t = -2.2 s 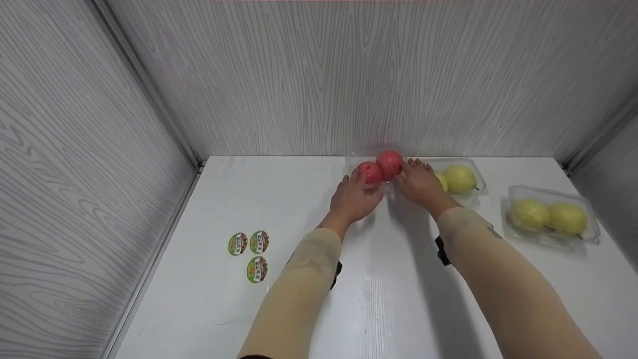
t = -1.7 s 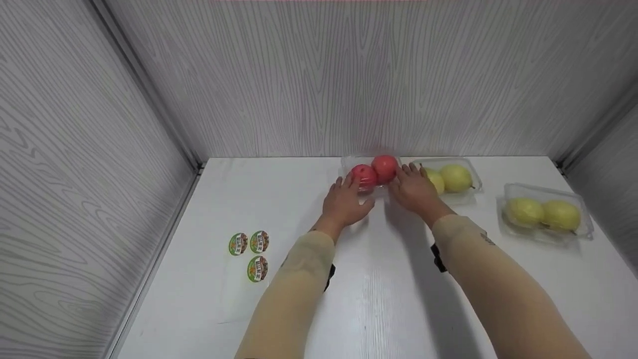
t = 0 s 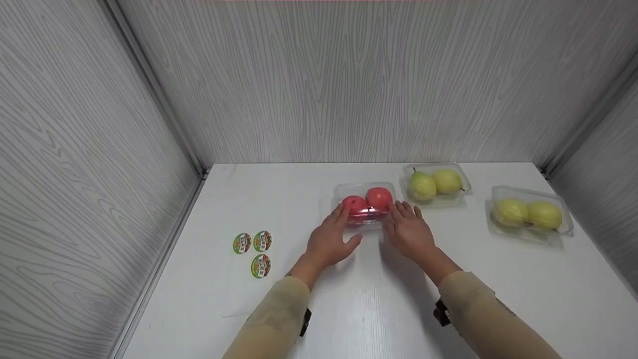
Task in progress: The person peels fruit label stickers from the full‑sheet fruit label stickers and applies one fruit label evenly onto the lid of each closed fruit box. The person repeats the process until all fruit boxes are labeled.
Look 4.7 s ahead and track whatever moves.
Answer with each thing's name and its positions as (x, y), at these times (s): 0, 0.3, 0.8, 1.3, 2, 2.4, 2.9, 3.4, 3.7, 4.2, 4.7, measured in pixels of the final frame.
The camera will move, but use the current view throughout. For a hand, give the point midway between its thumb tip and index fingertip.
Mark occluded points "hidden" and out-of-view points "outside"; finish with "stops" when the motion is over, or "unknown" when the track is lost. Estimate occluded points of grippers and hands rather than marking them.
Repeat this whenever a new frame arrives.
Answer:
clear plastic box of red apples: (366, 204) (366, 206) (366, 210) (367, 211) (367, 212) (367, 214) (369, 223) (369, 229) (370, 232) stops
right hand: (385, 207) (386, 211) (386, 216) (390, 210) (389, 211) (388, 216) (390, 225) (391, 231) (393, 235) (394, 237) (387, 233)

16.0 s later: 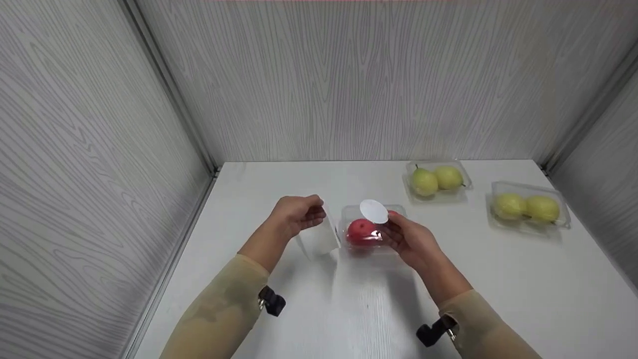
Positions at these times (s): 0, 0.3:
left hand: (319, 200) (315, 183)

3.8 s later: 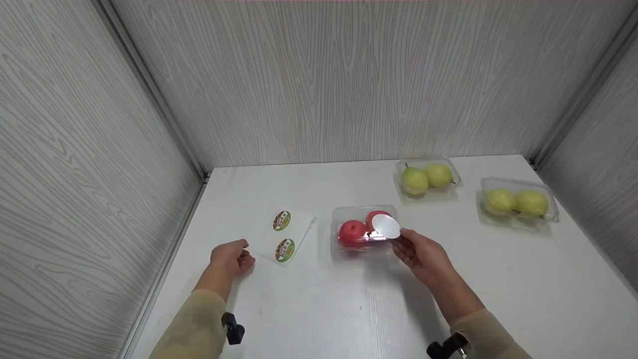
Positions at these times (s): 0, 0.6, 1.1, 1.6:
left hand: (242, 243) (243, 219) (294, 181) (351, 209)

